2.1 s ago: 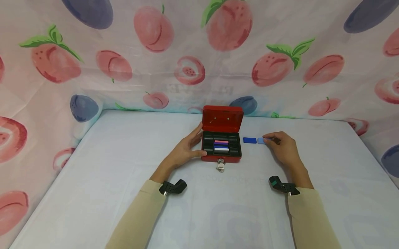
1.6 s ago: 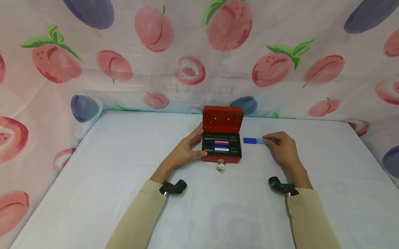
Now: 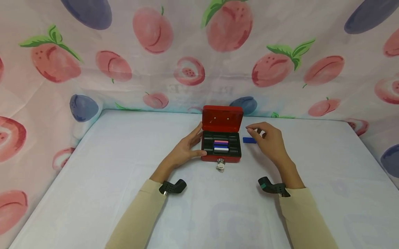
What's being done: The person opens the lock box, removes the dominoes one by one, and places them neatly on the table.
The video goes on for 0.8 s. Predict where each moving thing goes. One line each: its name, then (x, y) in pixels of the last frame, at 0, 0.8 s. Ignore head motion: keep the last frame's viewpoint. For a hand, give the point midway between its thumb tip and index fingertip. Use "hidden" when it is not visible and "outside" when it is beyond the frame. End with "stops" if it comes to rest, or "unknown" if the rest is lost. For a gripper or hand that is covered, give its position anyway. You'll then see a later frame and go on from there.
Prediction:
right hand: (249, 129) (224, 141)

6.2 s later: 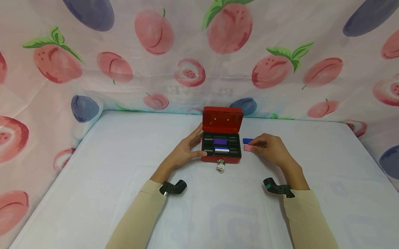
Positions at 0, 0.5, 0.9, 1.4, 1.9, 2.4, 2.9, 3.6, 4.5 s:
right hand: (250, 147) (251, 147) (251, 147) (251, 147) (250, 139) (230, 139) (222, 142) (221, 142) (222, 145)

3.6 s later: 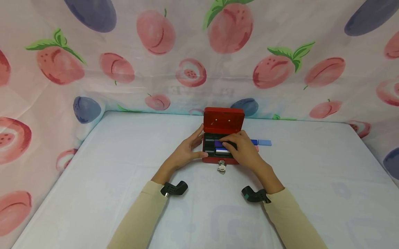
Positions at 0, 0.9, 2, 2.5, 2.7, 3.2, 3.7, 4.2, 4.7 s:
purple domino: (221, 144) (222, 146) (231, 139) (244, 137) (250, 137) (260, 139) (267, 144) (267, 149) (266, 149)
right hand: (222, 143) (223, 145) (233, 137) (246, 135) (252, 136) (260, 139) (267, 143) (268, 148) (268, 148)

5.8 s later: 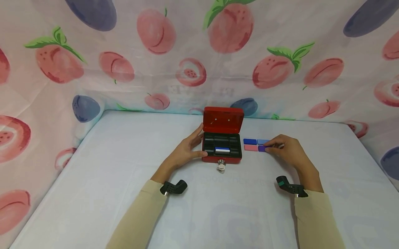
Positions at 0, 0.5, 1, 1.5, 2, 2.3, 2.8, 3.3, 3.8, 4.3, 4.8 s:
right hand: (267, 147) (267, 147) (267, 148) (268, 146) (264, 139) (255, 138) (242, 140) (231, 147) (225, 151) stops

